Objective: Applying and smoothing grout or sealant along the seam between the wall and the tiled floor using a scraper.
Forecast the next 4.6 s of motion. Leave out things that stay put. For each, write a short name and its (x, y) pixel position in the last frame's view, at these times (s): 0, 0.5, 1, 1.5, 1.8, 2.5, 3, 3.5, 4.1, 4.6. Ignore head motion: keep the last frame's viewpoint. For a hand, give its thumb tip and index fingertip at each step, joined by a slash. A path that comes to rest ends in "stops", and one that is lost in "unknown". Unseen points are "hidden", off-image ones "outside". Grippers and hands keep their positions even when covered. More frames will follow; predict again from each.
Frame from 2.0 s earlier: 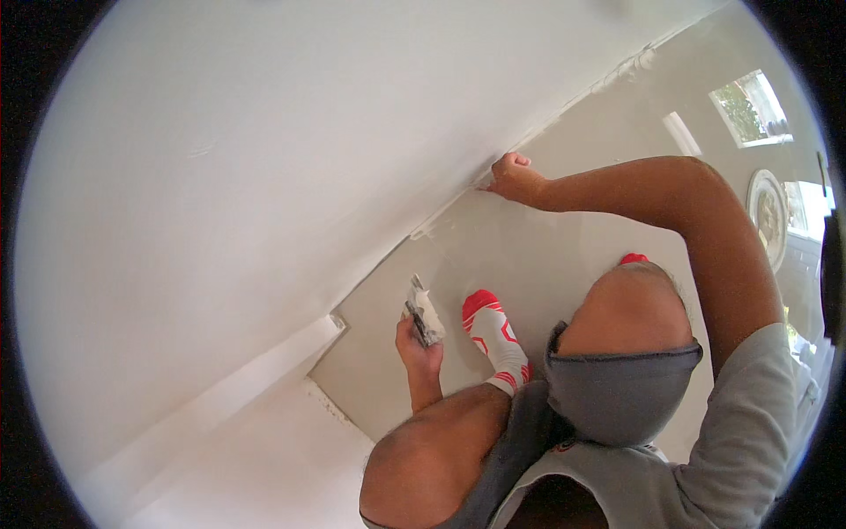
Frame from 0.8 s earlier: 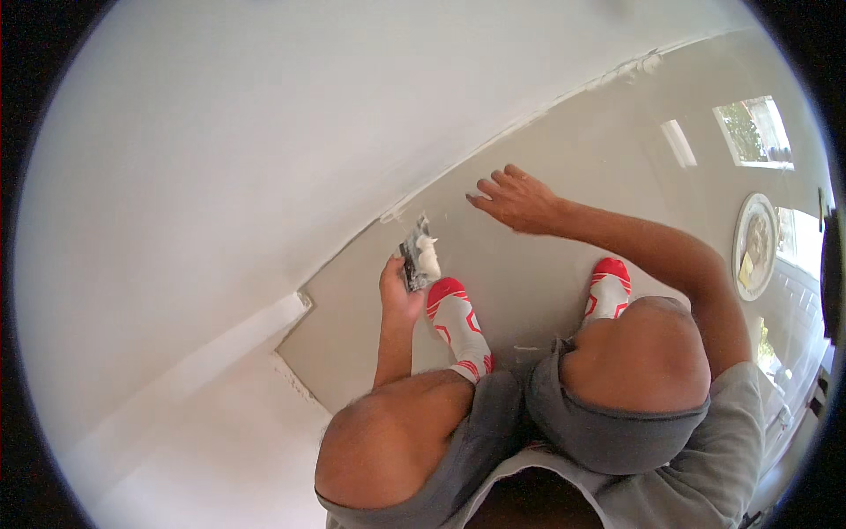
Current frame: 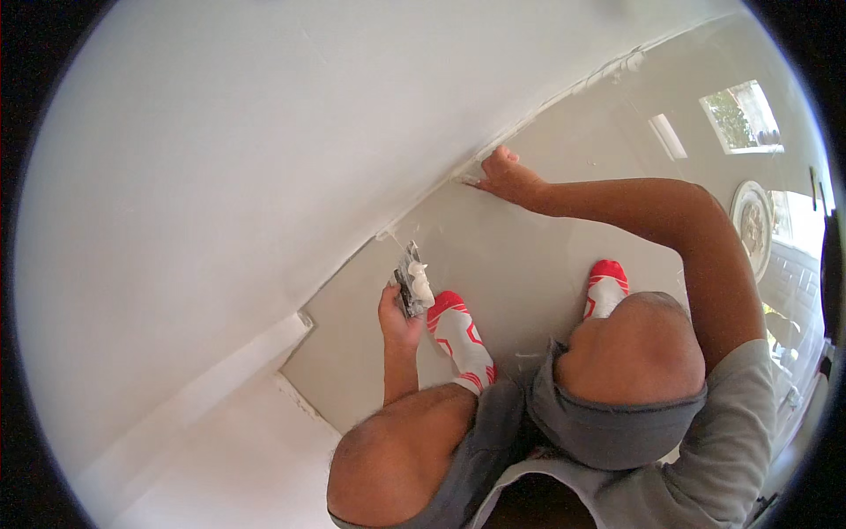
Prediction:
metal scraper with black grip and white putty: (414, 283) (413, 285) (412, 283) (420, 280) (437, 272) (417, 275) (420, 274) (482, 241) (485, 245) (435, 242)
left hand: (395, 282)/(403, 272) (395, 284)/(402, 276) (396, 284)/(403, 275) (401, 279)/(409, 269) (418, 268)/(428, 257) (404, 275)/(412, 271) (410, 274)/(420, 266) (465, 232)/(476, 225) (464, 233)/(474, 222) (418, 237)/(425, 234)
right hand: (502, 178)/(477, 176) (537, 152)/(524, 148) (498, 173)/(491, 174) (554, 130)/(536, 130) (591, 123)/(576, 111) (486, 206)/(469, 198) (530, 147)/(514, 146) (532, 281)/(503, 235) (542, 250)/(527, 223) (549, 137)/(559, 118)

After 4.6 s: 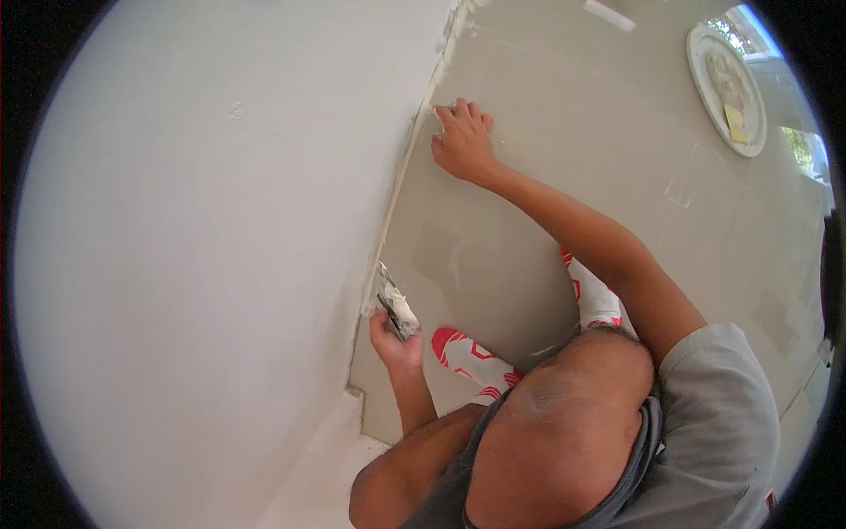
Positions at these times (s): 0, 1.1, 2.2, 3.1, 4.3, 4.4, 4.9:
metal scraper with black grip and white putty: (397, 305) (399, 306) (414, 298) (427, 286) (395, 306) (397, 306) (409, 292)
left hand: (380, 310)/(384, 304) (383, 310)/(389, 309) (399, 301)/(406, 294) (403, 292)/(408, 272) (382, 312)/(388, 306) (383, 312)/(389, 306) (396, 298)/(401, 292)
right hand: (443, 138)/(440, 112) (428, 166)/(421, 140) (435, 286)/(401, 256) (474, 271)/(436, 265) (426, 184)/(418, 156) (434, 159)/(429, 131) (428, 243)/(405, 217)

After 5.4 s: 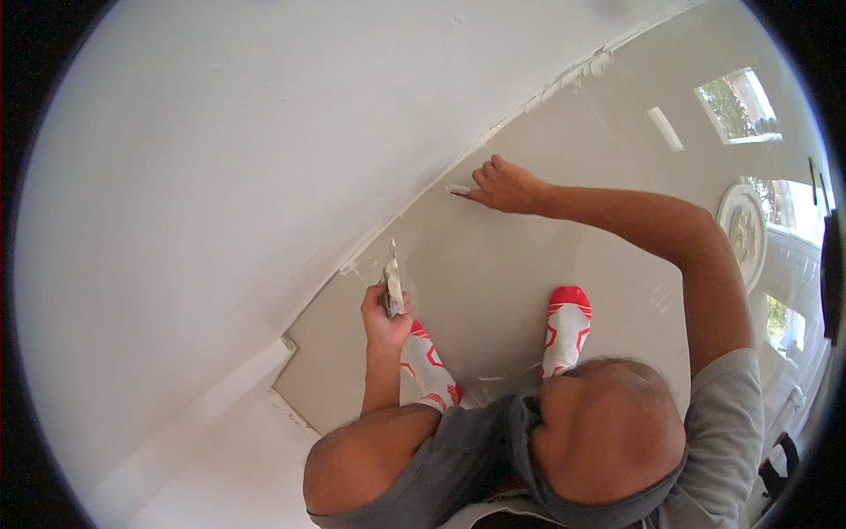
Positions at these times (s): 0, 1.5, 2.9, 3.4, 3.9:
metal scraper with black grip and white putty: (393, 283) (438, 279) (418, 283) (409, 293) (444, 283)
left hand: (382, 285)/(388, 282) (423, 264)/(436, 258) (407, 258)/(425, 251) (394, 269)/(408, 262) (425, 260)/(436, 248)
right hand: (486, 192)/(468, 187) (504, 287)/(476, 250) (681, 202)/(699, 186) (605, 81)/(618, 65) (609, 83)/(618, 66)

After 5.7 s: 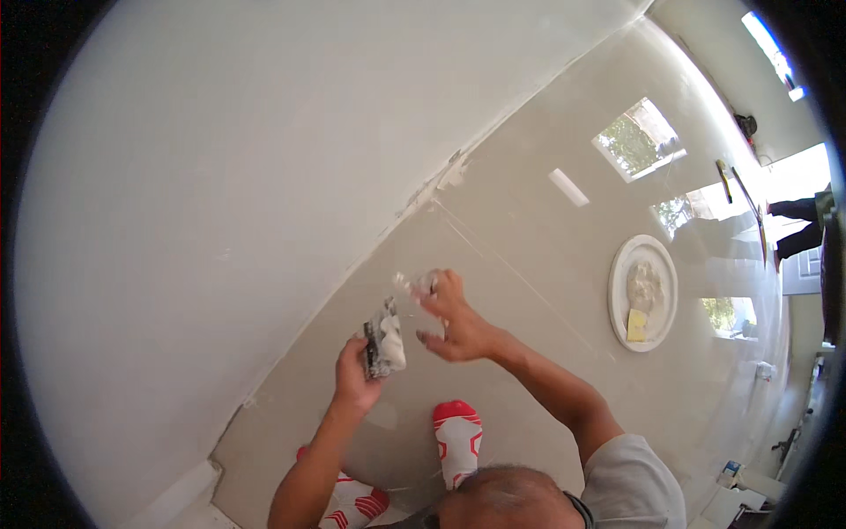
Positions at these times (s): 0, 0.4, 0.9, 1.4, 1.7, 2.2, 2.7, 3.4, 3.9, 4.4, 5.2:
metal scraper with black grip and white putty: (385, 343) (351, 338) (364, 337) (364, 341) (381, 336) (369, 349) (351, 359) (358, 352) (365, 344) (306, 339) (341, 378)
yellow plastic scraper: (636, 325) (636, 325) (636, 325) (631, 327) (654, 332) (556, 243) (492, 151) (383, 272) (572, 308) (638, 321) (638, 321)
left hand: (357, 339)/(369, 333) (331, 331)/(338, 334) (348, 332)/(358, 334) (347, 334)/(354, 337) (353, 331)/(360, 336) (347, 339)/(355, 342) (329, 352)/(338, 353) (338, 347)/(348, 348) (351, 336)/(359, 345) (303, 336)/(317, 327) (326, 377)/(332, 373)
right hand: (425, 320)/(413, 278) (516, 303)/(520, 271) (617, 340)/(637, 344) (615, 333)/(634, 342) (642, 333)/(645, 330) (559, 249)/(557, 238) (497, 169)/(497, 162) (393, 287)/(389, 280) (568, 323)/(567, 312) (595, 319)/(613, 307) (430, 231)/(408, 236)

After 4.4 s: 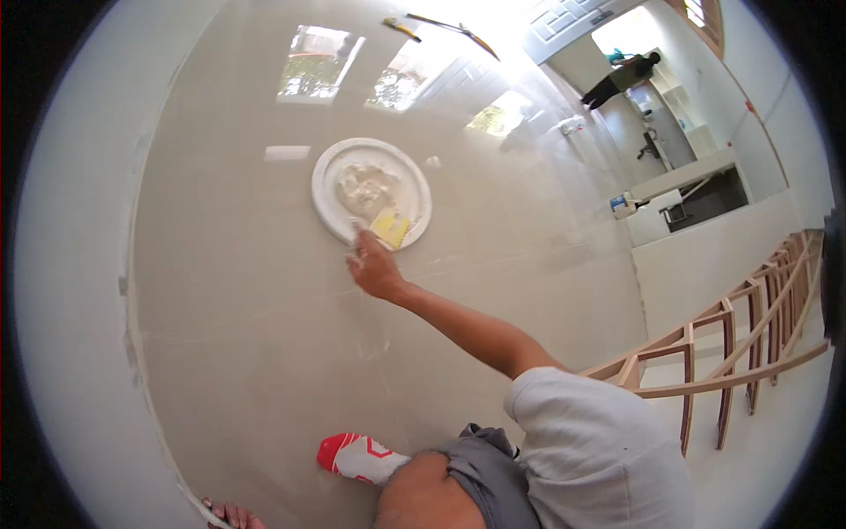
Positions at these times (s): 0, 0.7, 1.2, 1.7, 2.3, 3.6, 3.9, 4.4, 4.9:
metal scraper with black grip and white putty: (211, 516) (252, 517) (262, 522) (237, 499) (230, 485) (235, 505) (235, 492) (235, 457) (216, 480)
left hand: (208, 516)/(205, 500) (247, 527)/(244, 520) outside/(254, 522) (236, 507)/(239, 501) (223, 486)/(229, 478) (226, 507)/(226, 493) (222, 499)/(220, 485) (215, 464)/(212, 441) (202, 486)/(204, 476)
right hand: (352, 259)/(357, 233) (170, 350)/(165, 371) (163, 295)/(162, 309) (205, 257)/(203, 250) (270, 463)/(235, 476) (150, 255)/(150, 225) (179, 358)/(161, 338) (245, 404)/(220, 413) (190, 337)/(175, 319)

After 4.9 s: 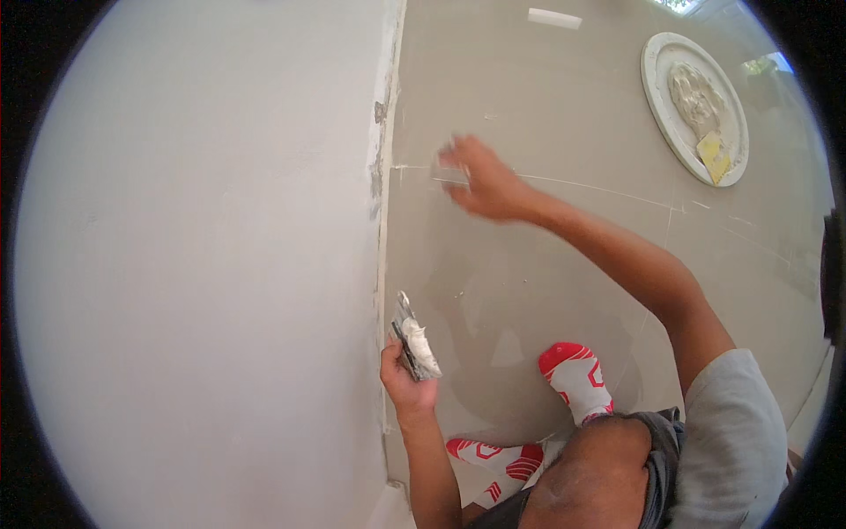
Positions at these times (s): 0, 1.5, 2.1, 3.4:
metal scraper with black grip and white putty: (414, 340) (408, 354) (416, 350) (416, 394)
left hand: (393, 341)/(402, 331) (393, 355)/(401, 348) (398, 350)/(405, 348) (411, 399)/(413, 395)
right hand: (455, 187)/(440, 163) (411, 158)/(401, 136) (416, 143)/(408, 122) (414, 206)/(404, 226)

